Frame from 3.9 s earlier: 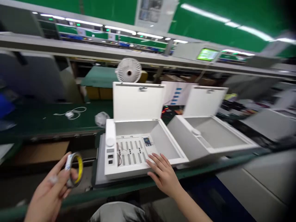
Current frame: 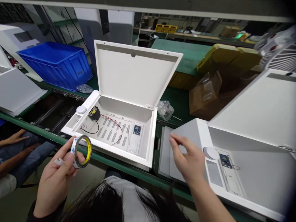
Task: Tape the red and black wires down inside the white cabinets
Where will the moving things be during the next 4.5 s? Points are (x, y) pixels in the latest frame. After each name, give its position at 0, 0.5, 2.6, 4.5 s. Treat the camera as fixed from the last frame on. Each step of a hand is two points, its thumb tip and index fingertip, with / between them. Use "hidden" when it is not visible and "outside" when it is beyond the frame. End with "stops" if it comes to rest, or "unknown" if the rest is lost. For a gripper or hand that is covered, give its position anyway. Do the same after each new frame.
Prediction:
tape roll with yellow core: (81, 152) (86, 121) (94, 119) (94, 118)
red and black wires: (114, 125) (114, 122) (110, 117) (110, 117)
left hand: (78, 154)/(74, 139) (80, 119)/(83, 112) (94, 116)/(97, 111) (93, 116)/(94, 110)
right hand: (171, 140)/(169, 134) (119, 120)/(117, 120) (137, 130)/(136, 128) (132, 128)/(134, 125)

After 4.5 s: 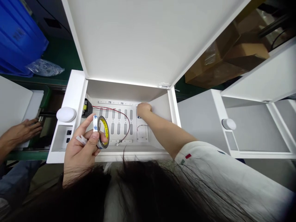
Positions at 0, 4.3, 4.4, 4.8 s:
tape roll with yellow core: (101, 131) hidden (53, 188) (108, 162)
red and black wires: (122, 116) (98, 105) (94, 110) (96, 114)
right hand: (138, 114)/(138, 110) (103, 100)/(100, 105) (98, 111)/(100, 105) (130, 127)/(123, 119)

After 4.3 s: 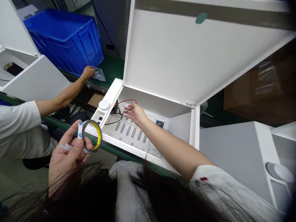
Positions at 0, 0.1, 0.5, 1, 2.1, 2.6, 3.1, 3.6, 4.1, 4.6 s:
tape roll with yellow core: hidden (94, 137) (126, 137) (139, 142) (149, 132) (149, 122) (88, 127) stops
red and black wires: (126, 105) (122, 107) (123, 111) stops
right hand: (131, 102)/(127, 106) (125, 109)/(127, 106) (147, 120)/(144, 114) (144, 147)/(145, 135) (162, 143)/(155, 140) (150, 137)/(149, 142) (132, 115)/(133, 113) (124, 120)/(124, 119) stops

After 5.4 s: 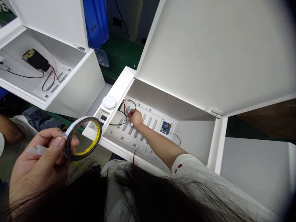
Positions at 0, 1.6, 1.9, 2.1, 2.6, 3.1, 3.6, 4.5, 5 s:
tape roll with yellow core: (83, 138) hidden hidden (110, 135) (143, 142) (151, 147) (143, 144) (116, 129) (113, 128)

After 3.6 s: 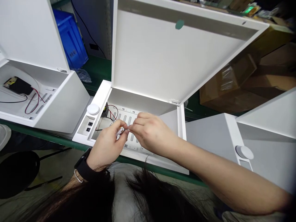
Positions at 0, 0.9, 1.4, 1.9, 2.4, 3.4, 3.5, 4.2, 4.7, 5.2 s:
tape roll with yellow core: (122, 131) (99, 125) (98, 126) (99, 125) (100, 125) (100, 125) (100, 125) (109, 125) (125, 130) (124, 130)
left hand: (127, 131)/(126, 130) (103, 124)/(99, 116) (100, 125)/(95, 117) (101, 125)/(96, 117) (101, 126)/(96, 117) (101, 125)/(96, 117) (101, 125)/(95, 117) (112, 129)/(110, 116) (128, 134)/(130, 118) (132, 129)/(130, 131)
right hand: (131, 130)/(132, 132) (127, 124)/(127, 122) (126, 123)/(127, 122) (126, 126)/(126, 123) (126, 126)/(126, 124) (126, 126)/(128, 126) (125, 128)/(127, 129) (126, 113)/(129, 112) (129, 127)/(129, 128) (134, 128)/(130, 127)

